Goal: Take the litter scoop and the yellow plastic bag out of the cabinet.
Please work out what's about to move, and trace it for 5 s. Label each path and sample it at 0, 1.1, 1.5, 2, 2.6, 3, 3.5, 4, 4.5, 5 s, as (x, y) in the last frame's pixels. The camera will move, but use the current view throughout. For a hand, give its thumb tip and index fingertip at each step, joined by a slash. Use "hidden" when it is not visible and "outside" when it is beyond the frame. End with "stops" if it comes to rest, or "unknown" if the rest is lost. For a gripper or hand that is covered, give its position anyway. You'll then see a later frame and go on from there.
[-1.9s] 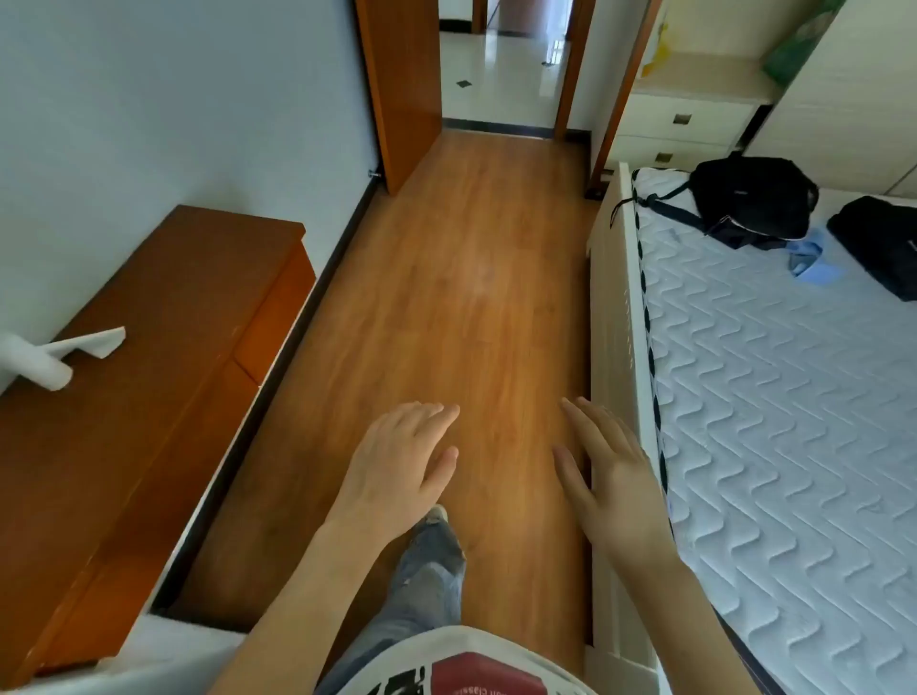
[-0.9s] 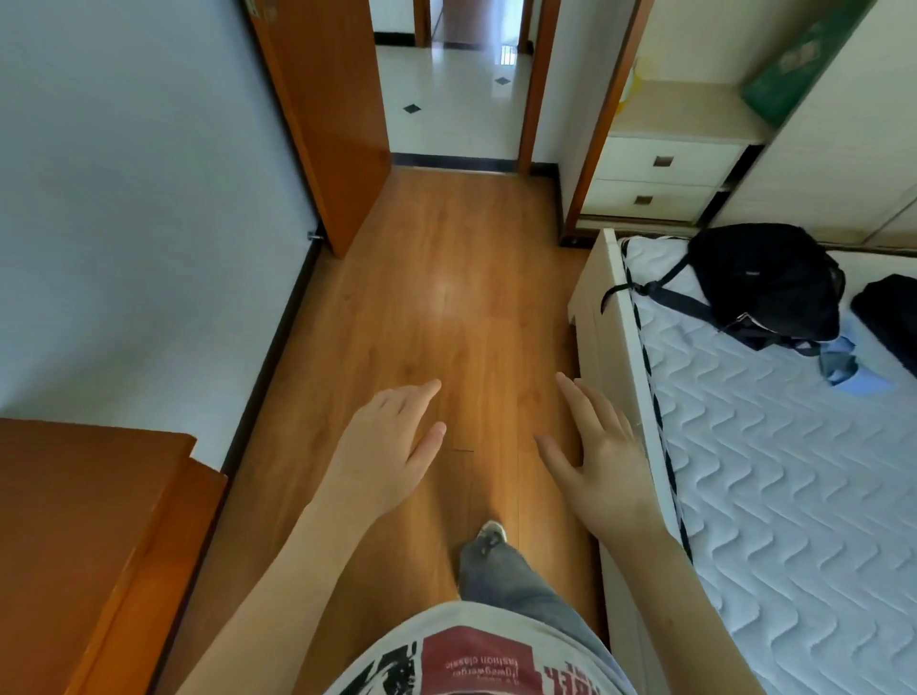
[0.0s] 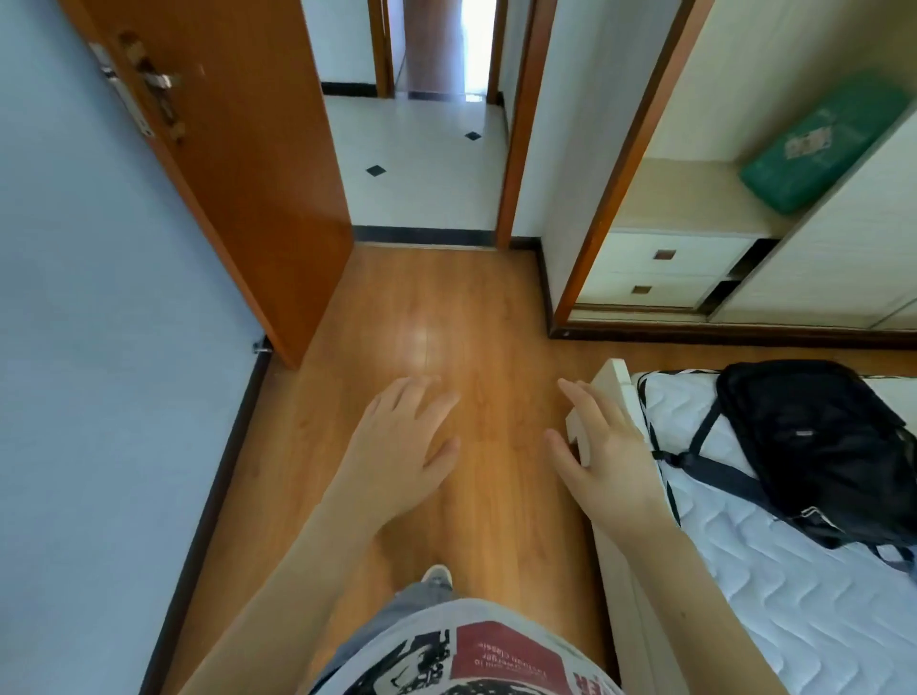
left hand: (456, 436)/(453, 396) (533, 131)/(534, 117) (577, 115)/(589, 109) (645, 116)/(667, 114) (763, 119)/(777, 126) (754, 116)/(759, 119) (759, 80)/(759, 80) (735, 72)/(726, 70) (661, 86)/(646, 78) (638, 95)/(621, 96)
right hand: (550, 430)/(563, 381) (598, 136)/(609, 127) (631, 132)/(647, 130) (675, 130)/(696, 133) (803, 135)/(819, 135) (806, 109)/(813, 110) (797, 72)/(799, 67) (761, 60)/(753, 53) (711, 55)/(701, 46) (681, 67)/(670, 60)

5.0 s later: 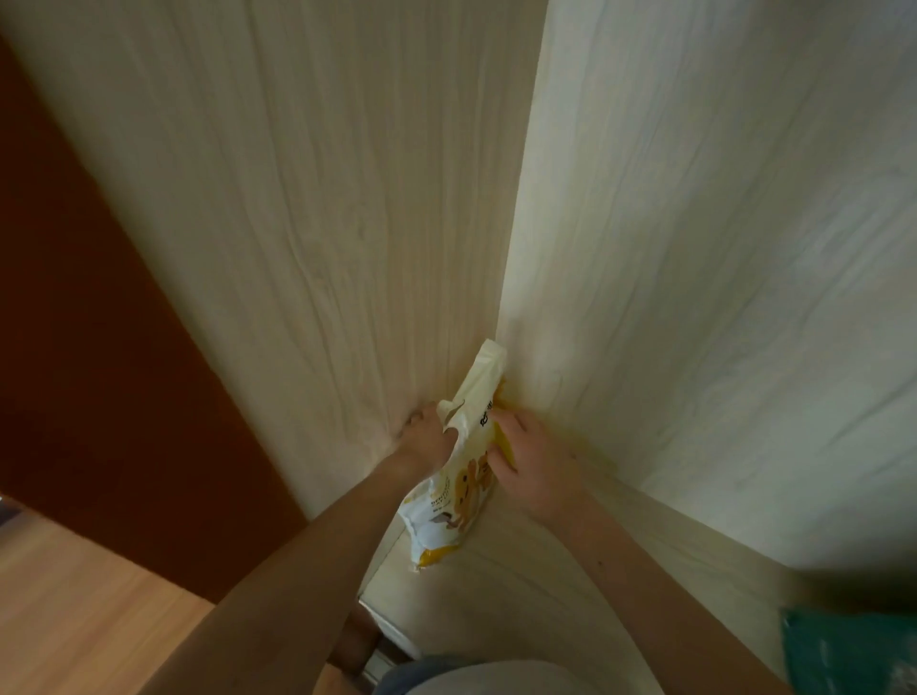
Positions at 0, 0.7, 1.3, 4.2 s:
left hand: (450, 429)/(433, 409) (475, 423)/(467, 440) (440, 385)/(439, 391) (475, 432)/(471, 432)
right hand: (489, 440)/(489, 405) (482, 422)/(477, 428) (519, 417)/(518, 422) (533, 439)/(533, 444)

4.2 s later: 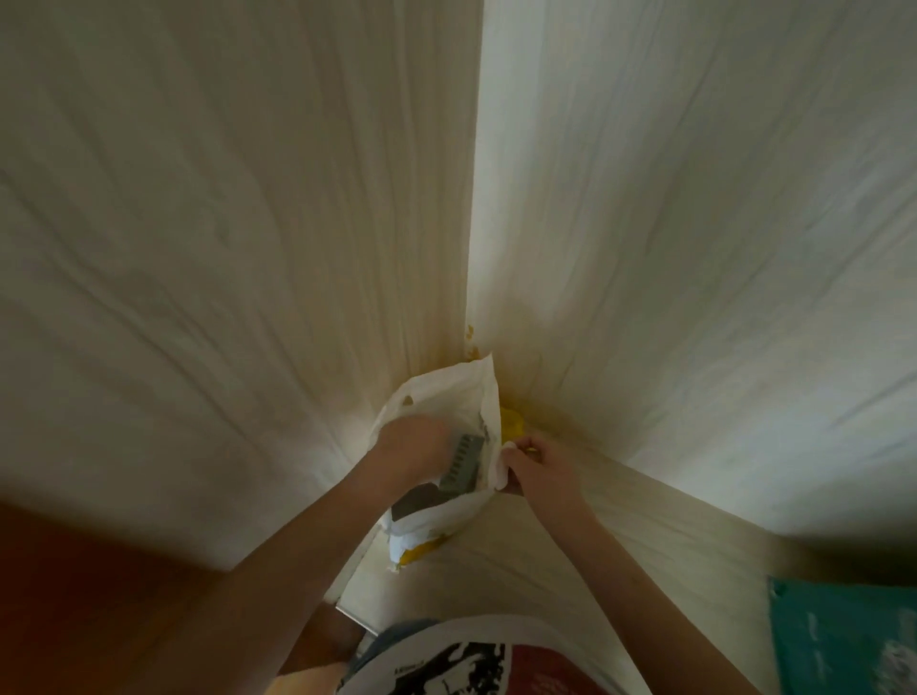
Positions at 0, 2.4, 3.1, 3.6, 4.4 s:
white cat litter bag: (444, 459) (425, 472) (418, 439) stops
yellow plastic bag: (513, 427) (513, 427) (513, 427) (509, 399) (584, 469)
light blue litter scoop: (461, 463) (546, 405) (598, 435) (605, 427) (646, 402)
left hand: (439, 441)/(436, 438) (424, 457)/(421, 431) (506, 454)/(509, 440) (510, 442)/(512, 429) (604, 409)/(623, 408)
right hand: (505, 449)/(505, 455) (553, 437)/(544, 463) (598, 469)/(587, 483) (605, 460)/(595, 470) (584, 441)/(620, 449)

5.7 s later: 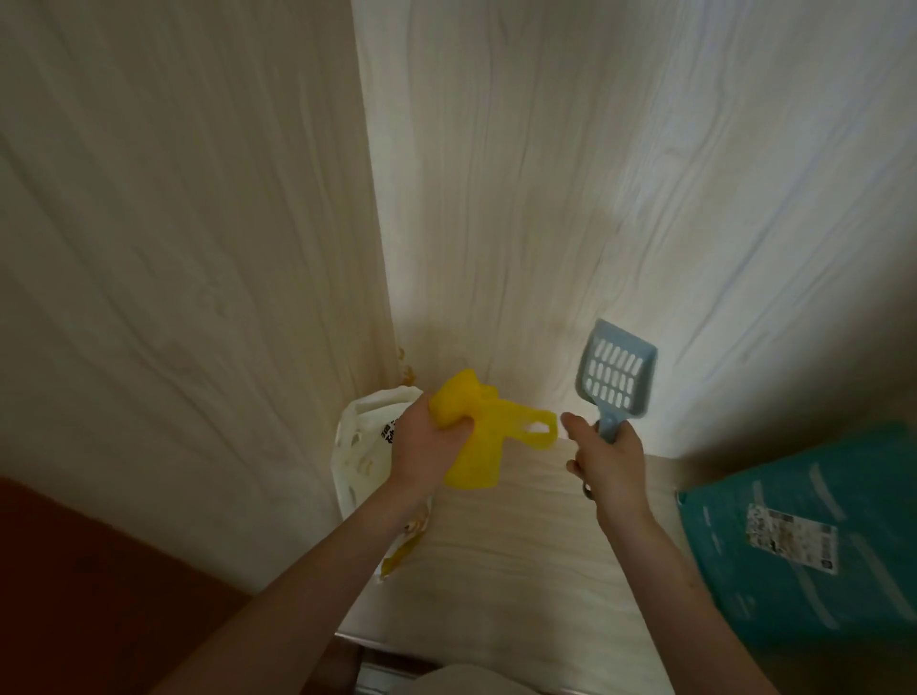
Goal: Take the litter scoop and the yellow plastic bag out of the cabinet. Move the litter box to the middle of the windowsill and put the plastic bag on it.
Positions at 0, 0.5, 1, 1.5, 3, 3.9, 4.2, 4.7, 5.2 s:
yellow plastic bag: (480, 427) (521, 452) (500, 554) outside hidden hidden hidden hidden hidden
light blue litter scoop: (616, 381) (577, 379) (527, 433) (381, 645) hidden hidden hidden hidden hidden
left hand: (482, 409)/(465, 400) (518, 435)/(493, 401) (495, 500)/(485, 492) outside unknown
right hand: (566, 414)/(585, 430) (529, 440)/(559, 428) (521, 500)/(543, 502) (424, 687)/outside unknown

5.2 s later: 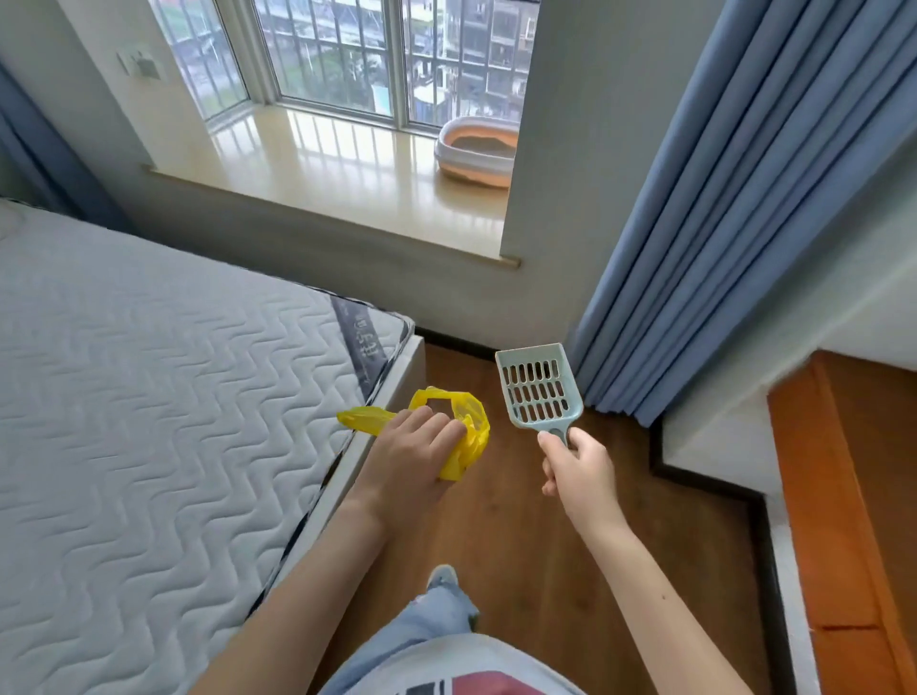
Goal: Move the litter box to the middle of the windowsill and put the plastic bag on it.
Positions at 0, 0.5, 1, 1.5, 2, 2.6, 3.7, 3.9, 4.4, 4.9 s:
yellow plastic bag: (451, 430) (476, 271) (475, 186) (440, 160) (413, 123) (438, 116) (446, 191) (450, 209) stops
light blue litter scoop: (540, 396) (537, 229) (521, 155) (475, 123) (444, 95) (461, 88) (475, 168) (476, 190) (486, 191) (482, 199)
left hand: (459, 452)/(456, 443) (483, 282)/(482, 267) (489, 177)/(484, 172) (449, 149)/(445, 143) (417, 112)/(413, 104) (441, 88)/(432, 91) (443, 173)/(446, 185) (448, 194)/(446, 197) (464, 164)/(466, 157) (459, 165)/(465, 160)
right hand: (543, 435)/(538, 450) (540, 254)/(535, 262) (530, 168)/(532, 182) (482, 137)/(483, 140) (449, 110)/(447, 114) (461, 103)/(461, 103) (453, 178)/(462, 180) (455, 198)/(466, 201) (482, 202)/(478, 200) (483, 207)/(478, 209)

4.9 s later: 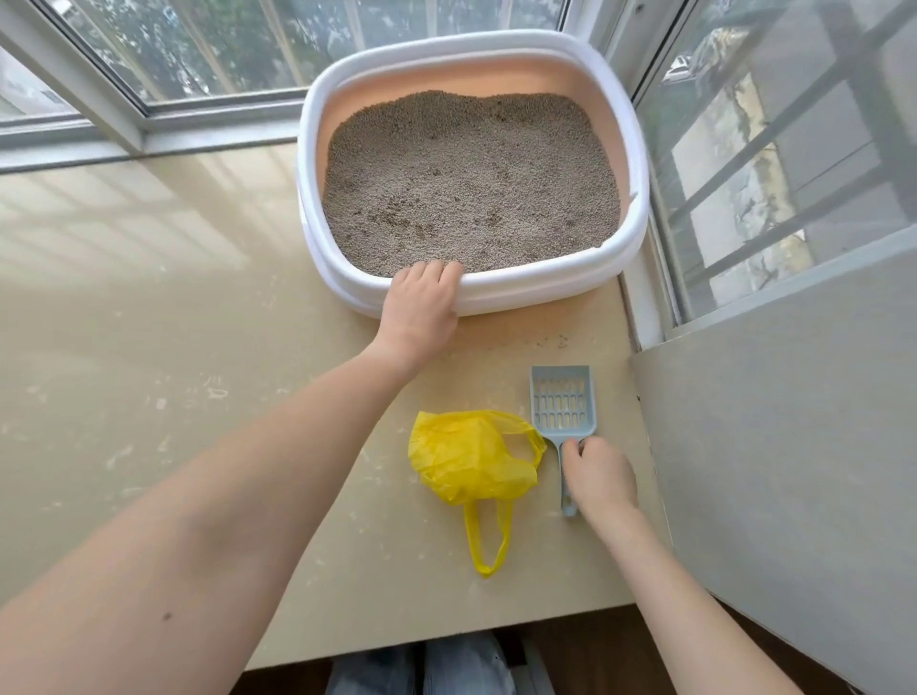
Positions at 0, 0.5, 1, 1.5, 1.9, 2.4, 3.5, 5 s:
light blue litter scoop: (563, 414) (546, 423) stops
white and orange litter box: (471, 175) (473, 177) (457, 175) (371, 186) (255, 217) (130, 323) (118, 459) (124, 511)
left hand: (438, 315)/(446, 287) (415, 312)/(395, 275) (390, 312)/(362, 290) (331, 324)/(293, 305) (229, 364)/(201, 350) (177, 476)/(157, 471) (132, 633)/(102, 607) (352, 562)/(356, 532)
right hand: (579, 441)/(579, 470) (425, 305)/(425, 257) (390, 303)/(418, 302) (326, 322)/(354, 315) (229, 360)/(254, 349) (180, 487)/(196, 440) (169, 629)/(180, 611) (460, 485)/(464, 477)

